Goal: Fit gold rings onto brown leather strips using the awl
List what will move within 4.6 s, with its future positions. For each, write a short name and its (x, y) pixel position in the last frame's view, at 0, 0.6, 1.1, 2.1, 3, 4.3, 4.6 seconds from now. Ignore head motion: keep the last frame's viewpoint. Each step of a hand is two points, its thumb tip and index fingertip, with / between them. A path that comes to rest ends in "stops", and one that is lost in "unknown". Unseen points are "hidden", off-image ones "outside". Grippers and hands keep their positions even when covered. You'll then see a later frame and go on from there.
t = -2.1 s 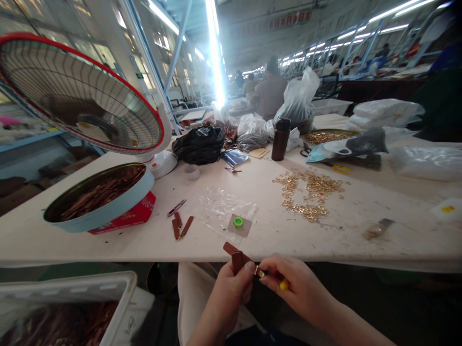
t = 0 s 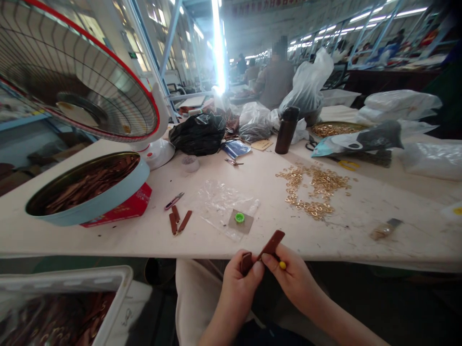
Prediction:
yellow-handled awl: (282, 265) (274, 209) (253, 206) (290, 220) (296, 253) (244, 244) (242, 258)
brown leather strip: (271, 246) (234, 224) (228, 224) (247, 224) (269, 240) (173, 221) (173, 221)
brown leather strip: (246, 263) (215, 234) (209, 233) (227, 240) (248, 255) (161, 230) (186, 243)
left hand: (264, 263)/(259, 266) (229, 232)/(225, 236) (220, 230)/(218, 234) (242, 236)/(240, 242) (269, 257)/(263, 261) (171, 226)/(168, 230) (185, 233)/(194, 232)
right hand: (264, 252)/(263, 261) (270, 196)/(263, 208) (247, 197)/(245, 209) (298, 200)/(284, 218) (274, 241)/(275, 258) (229, 237)/(229, 241) (222, 256)/(226, 264)

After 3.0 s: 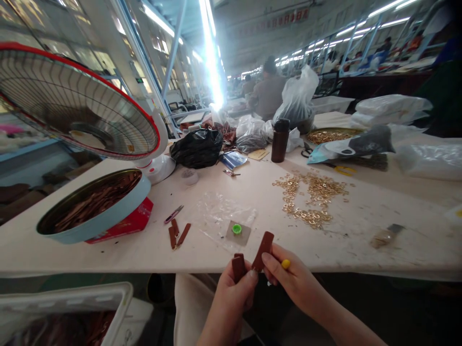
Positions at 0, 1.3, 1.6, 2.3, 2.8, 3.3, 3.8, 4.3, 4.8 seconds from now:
yellow-handled awl: (284, 265) (239, 256) (236, 272) (276, 288) (317, 230) (322, 232) (278, 271) (277, 273) (269, 283)
brown leather strip: (263, 252) (172, 235) stops
brown leather strip: (239, 268) (161, 244) (182, 257) (237, 262) (231, 252) (234, 261) (233, 286) (224, 274) (228, 267)
brown leather strip: hidden hidden hidden (237, 252) (233, 242) (233, 251) (237, 270) (229, 261) (234, 259)
left hand: (258, 269)/(254, 274) (170, 240)/(167, 245) (180, 247)/(190, 246) (258, 267)/(252, 267) (251, 249)/(249, 259) (253, 261)/(254, 268) (245, 269)/(245, 270) (244, 269)/(241, 268) (247, 267)/(246, 274)
right hand: (261, 254)/(264, 271) (223, 250)/(225, 254) (215, 270)/(220, 278) (266, 276)/(270, 287) (320, 229)/(315, 231) (319, 233)/(321, 236) (255, 263)/(258, 271) (255, 271)/(259, 279) (253, 271)/(257, 285)

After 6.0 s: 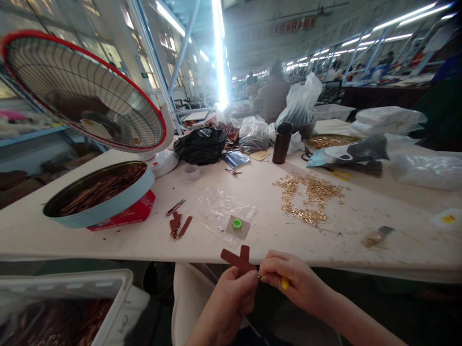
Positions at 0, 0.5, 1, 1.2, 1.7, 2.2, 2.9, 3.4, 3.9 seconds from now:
yellow-handled awl: (284, 284) (278, 289) (275, 277) (279, 270) (272, 265) (265, 260) (261, 211) (255, 210) (277, 224)
brown leather strip: (238, 261) (248, 261) (256, 263) (266, 251) (262, 243) (255, 243) (225, 224) (223, 224) (240, 224)
brown leather strip: (245, 256) (244, 275) (247, 274) (246, 268) (244, 264) (236, 257) (210, 233) (209, 234) (224, 239)
small gold ring: (258, 276) hidden hidden hidden hidden hidden hidden hidden (237, 238)
left hand: (260, 272)/(252, 283) (260, 281)/(263, 279) (262, 277)/(260, 278) (259, 270)/(259, 275) (255, 264)/(257, 266) (249, 257)/(246, 261) (221, 235)/(219, 240) (219, 234)/(217, 238) (237, 237)/(236, 243)
right hand: (263, 275)/(263, 285) (264, 280)/(266, 291) (260, 270)/(260, 273) (258, 260)/(255, 263) (253, 253)/(248, 257) (246, 251)/(243, 256) (254, 201)/(251, 213) (248, 201)/(246, 212) (278, 209)/(269, 226)

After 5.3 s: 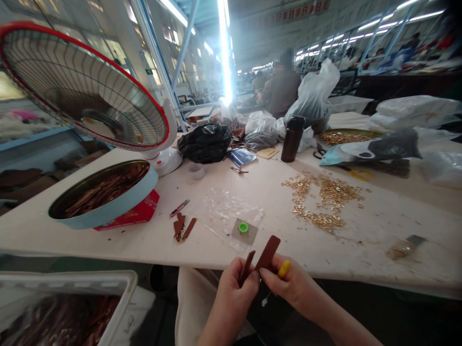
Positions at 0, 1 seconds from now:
yellow-handled awl: (280, 275) (333, 232)
brown leather strip: (267, 254) (190, 223)
brown leather strip: (247, 267) (183, 230)
left hand: (260, 274)/(256, 279) (189, 230)/(193, 236)
right hand: (260, 272)/(254, 277) (332, 229)/(322, 223)

